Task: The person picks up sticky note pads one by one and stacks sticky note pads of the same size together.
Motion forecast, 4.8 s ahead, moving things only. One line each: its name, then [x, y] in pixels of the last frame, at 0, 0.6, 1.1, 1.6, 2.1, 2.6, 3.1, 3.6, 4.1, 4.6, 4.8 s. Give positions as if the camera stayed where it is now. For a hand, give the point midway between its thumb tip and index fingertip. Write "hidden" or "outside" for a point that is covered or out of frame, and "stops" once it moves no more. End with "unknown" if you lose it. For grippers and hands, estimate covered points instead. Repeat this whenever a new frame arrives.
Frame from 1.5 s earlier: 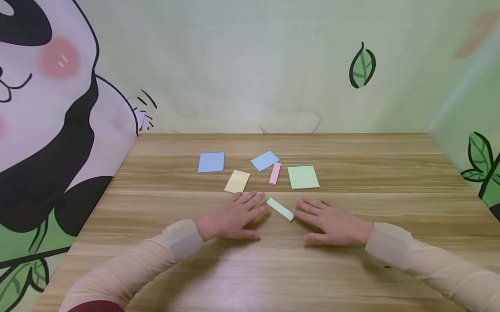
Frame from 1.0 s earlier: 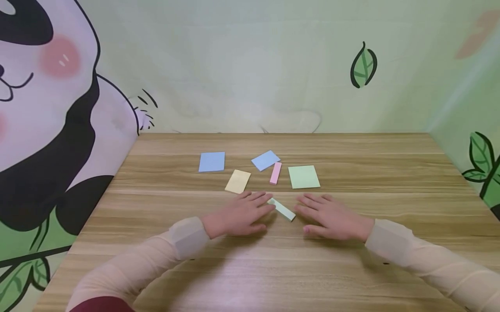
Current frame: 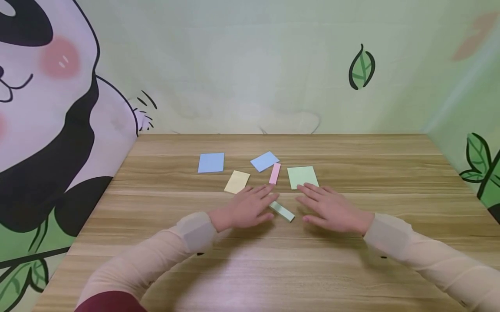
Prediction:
left hand: [272, 201] [275, 192] [276, 192] [279, 189] [280, 188] [281, 187] [283, 186] stops
right hand: [293, 203] [296, 193] [299, 188] [302, 184] [306, 178] [307, 176] [307, 177] [308, 177] stops

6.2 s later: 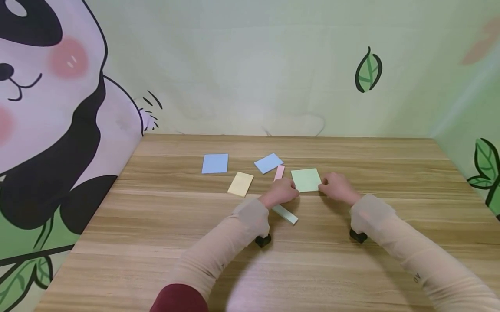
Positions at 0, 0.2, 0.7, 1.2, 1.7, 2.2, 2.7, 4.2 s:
green square sticky note pad: [306, 180] [306, 180] [308, 182] [310, 185] [311, 185] [311, 185] [311, 185] [312, 189]

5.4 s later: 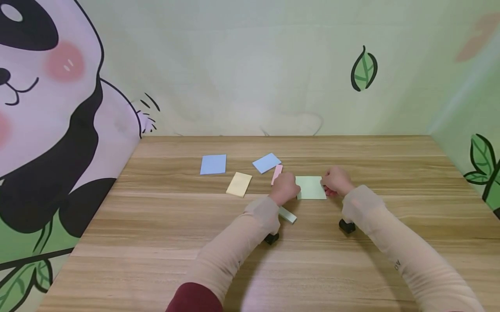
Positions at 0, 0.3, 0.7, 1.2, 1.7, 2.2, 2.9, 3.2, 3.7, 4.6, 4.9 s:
left hand: [288, 186] [287, 186] [287, 187] [289, 186] [291, 189] [288, 194] [274, 203] [271, 206] [271, 206] [274, 203] [274, 200]
right hand: [315, 181] [315, 182] [315, 181] [314, 178] [305, 183] [293, 192] [286, 200] [283, 201] [281, 202] [280, 200] [281, 198]

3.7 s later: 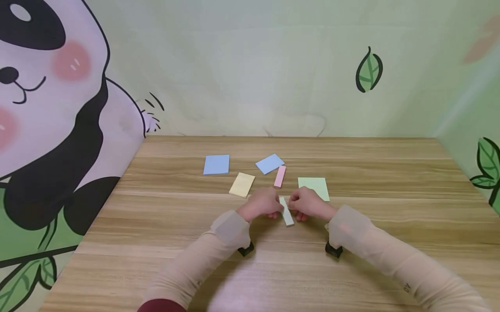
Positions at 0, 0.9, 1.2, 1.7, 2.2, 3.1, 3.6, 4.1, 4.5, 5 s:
narrow pale green sticky note pad: [286, 211] [286, 208] [286, 205] [286, 201] [287, 198] [288, 194] [287, 192] [288, 191] [289, 196] [289, 196]
left hand: [273, 207] [276, 203] [277, 201] [278, 198] [279, 195] [279, 191] [279, 189] [278, 187] [276, 184] [269, 176]
right hand: [283, 203] [283, 201] [283, 198] [284, 195] [285, 192] [285, 189] [285, 187] [285, 186] [286, 184] [283, 175]

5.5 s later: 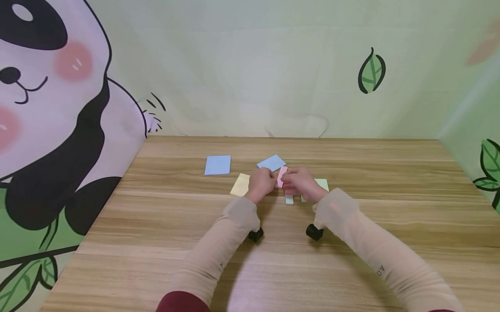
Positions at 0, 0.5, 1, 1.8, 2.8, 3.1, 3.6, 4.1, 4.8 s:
narrow pink sticky note pad: [281, 177] [281, 177] [279, 178] [276, 186] [274, 190] stops
left hand: [269, 179] [269, 181] [269, 183] [266, 189] [265, 188] [265, 188] [264, 189] stops
right hand: [275, 176] [273, 176] [274, 178] [274, 183] [270, 184] [270, 186] [272, 189] [272, 191] [268, 189]

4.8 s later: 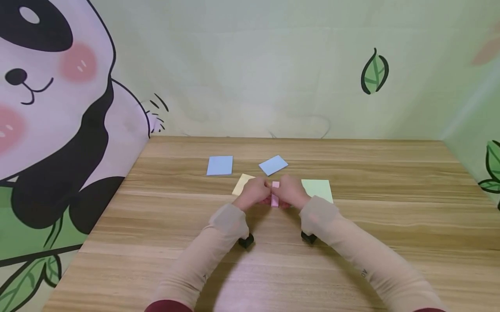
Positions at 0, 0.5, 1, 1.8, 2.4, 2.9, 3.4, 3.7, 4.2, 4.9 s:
narrow pink sticky note pad: [275, 194] [275, 194] [275, 194] [282, 189] [290, 189] stops
left hand: [264, 191] [259, 193] [256, 194] [256, 193] [256, 193] [261, 189] [273, 187] [276, 187] stops
right hand: [270, 189] [268, 191] [269, 194] [275, 187] [283, 186] [284, 190] [284, 192] [288, 184] stops

